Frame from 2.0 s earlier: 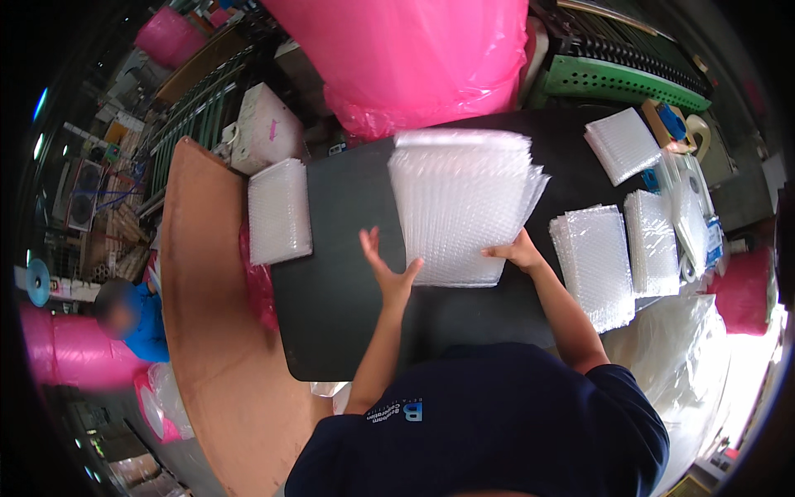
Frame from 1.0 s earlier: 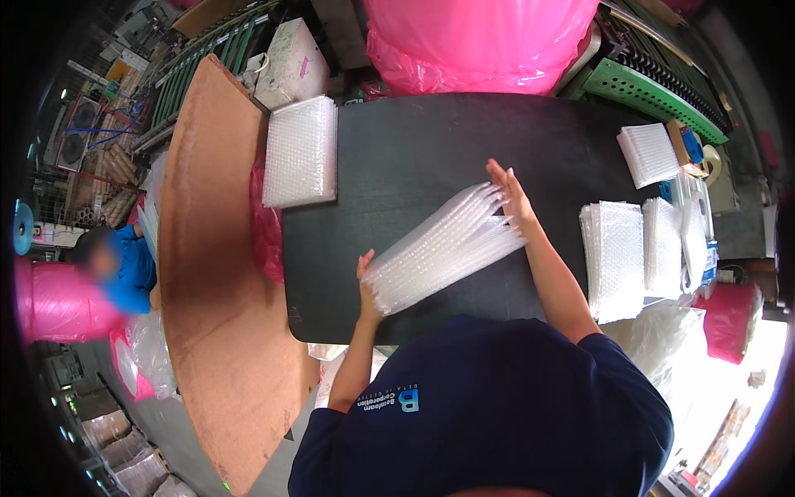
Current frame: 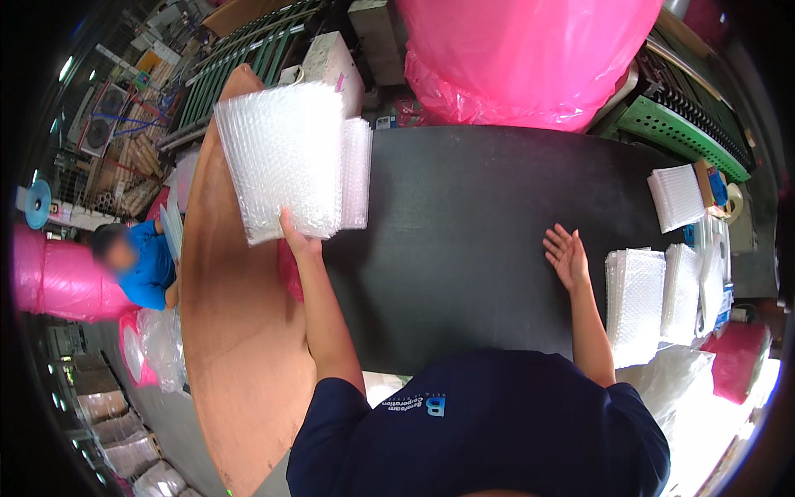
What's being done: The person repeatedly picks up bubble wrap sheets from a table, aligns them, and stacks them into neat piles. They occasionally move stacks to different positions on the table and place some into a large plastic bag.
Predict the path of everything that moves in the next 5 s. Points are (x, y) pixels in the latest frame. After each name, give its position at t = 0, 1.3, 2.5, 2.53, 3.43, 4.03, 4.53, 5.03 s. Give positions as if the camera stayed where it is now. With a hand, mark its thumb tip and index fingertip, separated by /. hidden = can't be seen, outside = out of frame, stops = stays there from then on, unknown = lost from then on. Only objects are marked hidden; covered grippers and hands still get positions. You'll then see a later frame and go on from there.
stack of bubble wrap sheets: (283, 162) (317, 164) stops
stack of bubble wrap sheets: (635, 306) (627, 304) (619, 292) stops
left hand: (286, 209)/(298, 198) (516, 256)/(517, 258) (604, 315)/(633, 274) (605, 312)/(634, 272) (608, 311)/(637, 272) (611, 314)/(636, 271) stops
right hand: (577, 230)/(554, 226) (649, 296)/(662, 297) (613, 307)/(625, 273) (618, 308)/(629, 275) (632, 324)/(653, 314) (651, 306)/(651, 302) (664, 314)/(667, 309) (640, 319)/(650, 316)

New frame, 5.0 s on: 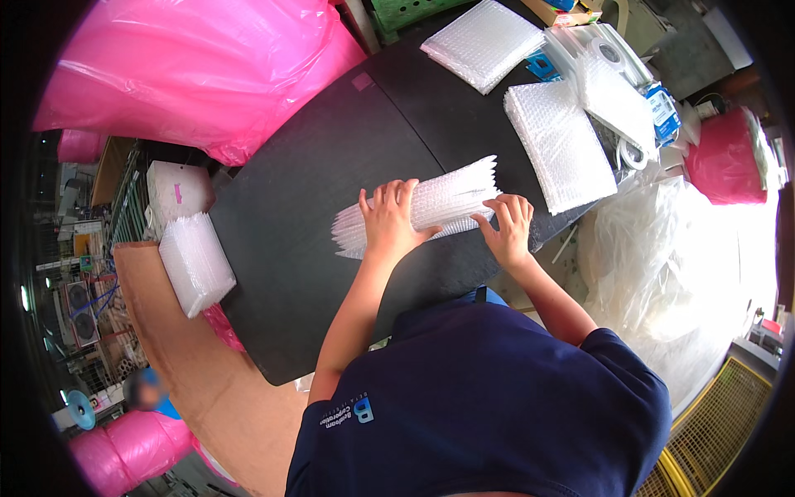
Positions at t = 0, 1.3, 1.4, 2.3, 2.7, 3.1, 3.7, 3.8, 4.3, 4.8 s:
stack of bubble wrap sheets: (417, 207) (419, 211) (419, 212) (416, 219) (416, 218) (415, 216) (265, 308) (261, 348) (251, 335) (246, 329)
left hand: (435, 228)/(415, 182) (434, 227)/(415, 181) (434, 227)/(414, 181) (432, 228)/(415, 183) (430, 227)/(415, 182) (431, 227)/(417, 182) (274, 307)/(266, 290) (256, 347)/(261, 340) (248, 334)/(255, 334) (250, 349)/(253, 346)
right hand: (478, 216)/(488, 206) (468, 239)/(462, 225) (467, 240)/(461, 224) (456, 234)/(447, 212) (446, 228)/(440, 192) (444, 230)/(442, 195) (415, 219)/(416, 186) (396, 236)/(392, 205) (438, 281)/(430, 252) (469, 287)/(476, 262)

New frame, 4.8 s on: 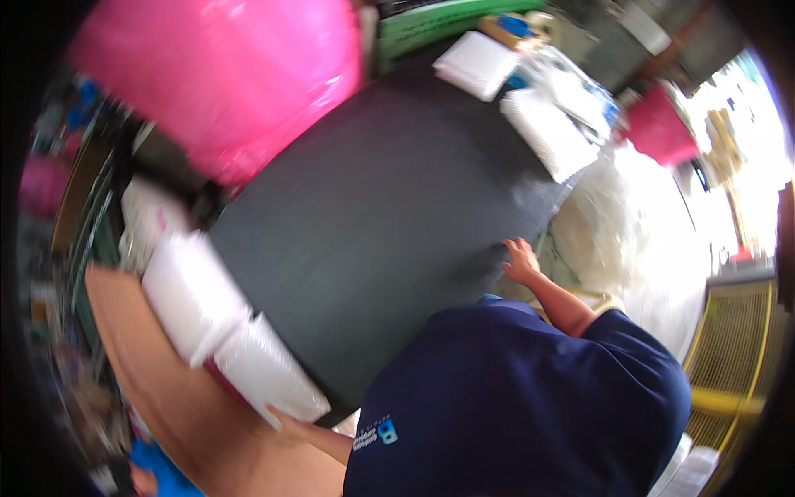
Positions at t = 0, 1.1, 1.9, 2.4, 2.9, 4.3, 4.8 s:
stack of bubble wrap sheets: (548, 134) (548, 134) (548, 134) (548, 134) (535, 133) (451, 238) (281, 390)
beige plastic stool: hidden (622, 312) (582, 338) (577, 253) stops
left hand: (274, 399)/(272, 398) (419, 258)/(397, 242) (434, 255)/(415, 236) (442, 273)/(426, 250) (430, 300)/(409, 284) (429, 290)/(361, 256) (317, 448)/(308, 437)
right hand: (506, 265)/(506, 241) (568, 143)/(580, 141) (549, 328)/(550, 323) (594, 186)/(596, 189) (537, 144)/(548, 142) (478, 235)/(457, 204) (389, 239)/(362, 207)

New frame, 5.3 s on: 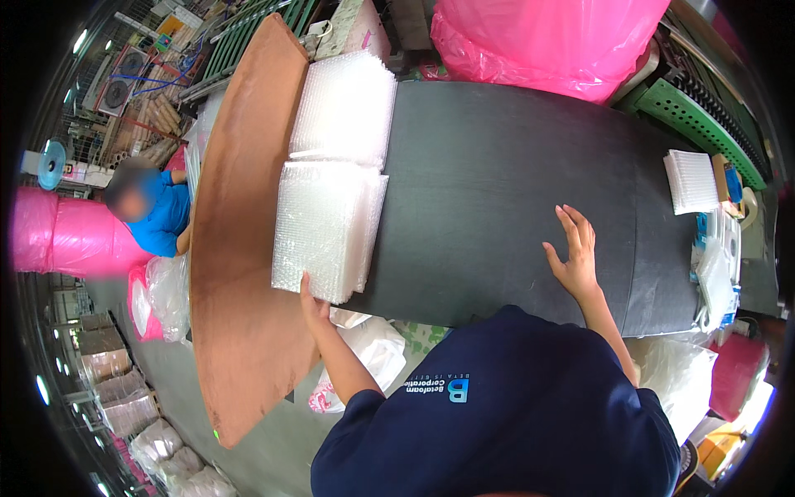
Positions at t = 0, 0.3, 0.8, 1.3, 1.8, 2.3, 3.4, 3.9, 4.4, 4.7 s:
stack of bubble wrap sheets: (320, 230) (319, 226) (329, 224) (321, 223) (343, 213) (321, 227) (329, 222) stops
stack of bubble wrap sheets: (692, 181) (692, 181) (692, 181) (692, 181) (692, 181) (692, 181) (692, 181) (692, 181) (678, 171) (696, 175)
left hand: (303, 273)/(311, 270) (300, 270)/(308, 265) (370, 237)/(344, 224) (390, 214)/(388, 193) (357, 231)/(332, 221) (291, 272)/(306, 282) (298, 278)/(315, 278) (411, 298)/(384, 300) (440, 314)/(410, 318) (445, 303)/(415, 305)
right hand: (551, 246)/(558, 210) (550, 252)/(557, 216) (549, 261)/(556, 226) (560, 287)/(570, 255) (562, 276)/(575, 251) (558, 271)/(574, 249) (554, 266)/(568, 246) (679, 217)/(672, 221) (672, 178)/(662, 188) (683, 179)/(683, 196)

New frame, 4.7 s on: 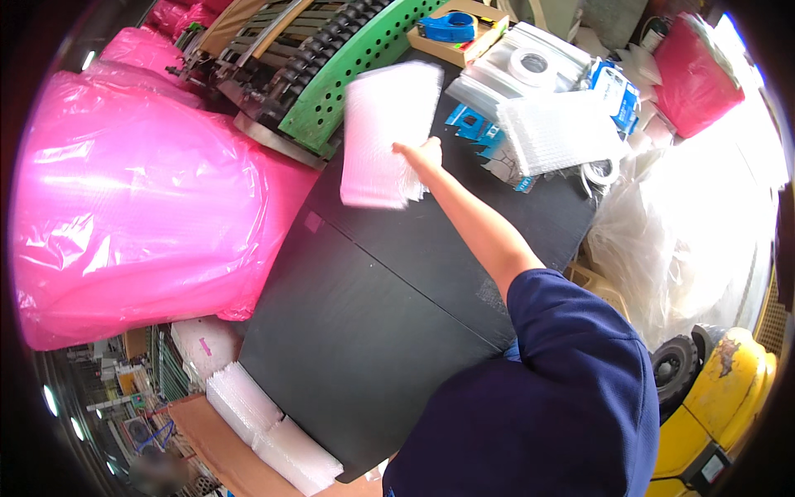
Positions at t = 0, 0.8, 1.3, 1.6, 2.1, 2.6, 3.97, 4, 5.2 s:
stack of bubble wrap sheets: (389, 134) (400, 304) (314, 381) (360, 368) (306, 421) (294, 424) (348, 419) (348, 422) (334, 403)
left hand: (383, 435)/(374, 448) (421, 378)/(397, 367) (367, 406)/(326, 377) (364, 381)/(346, 372) (360, 393)/(324, 379) (345, 406)/(304, 392) (355, 411)/(337, 402) (357, 411)/(339, 403) (365, 404)/(328, 391)
right hand: (394, 149)/(425, 145) (442, 295)/(415, 267) (383, 376)/(355, 345) (393, 335)/(380, 334) (313, 415)/(281, 390) (327, 406)/(290, 393) (386, 399)/(368, 375) (390, 410)/(366, 385) (368, 379)/(341, 357)

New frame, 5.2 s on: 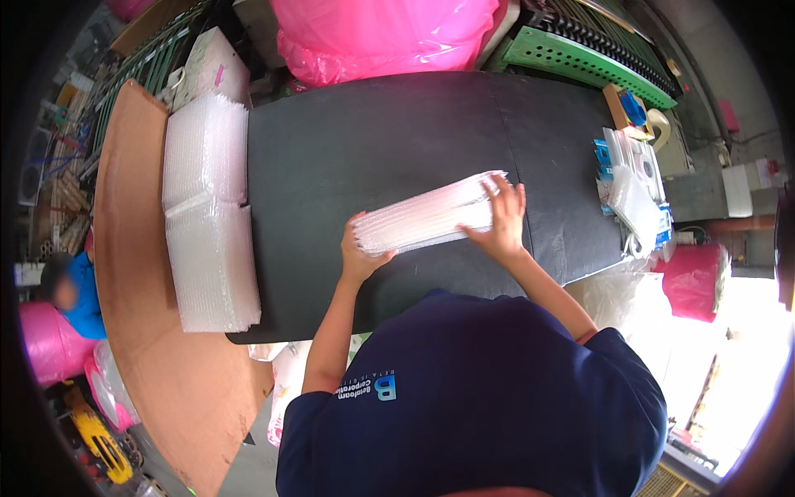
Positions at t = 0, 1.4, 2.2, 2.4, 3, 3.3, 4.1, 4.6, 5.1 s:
stack of bubble wrap sheets: (430, 215) (303, 113) (265, 140) stops
beige plastic stool: hidden hidden hidden hidden (557, 336) (550, 339) (548, 338) (558, 304) hidden
left hand: (396, 254)/(363, 212) (296, 160)/(288, 163) (261, 173)/(272, 190) (266, 200)/(281, 218) (444, 289)/(446, 266) (447, 281)/(435, 246) (470, 295)/(459, 258) (478, 290)/(466, 261) (472, 266)/(460, 246)
right hand: (463, 224)/(483, 180) (437, 219)/(448, 190) (435, 237)/(440, 204) (459, 236)/(464, 208) (523, 329)/(531, 307) (519, 329)/(523, 305) (520, 322)/(524, 302) (514, 293)/(518, 273) (503, 229)/(505, 206)

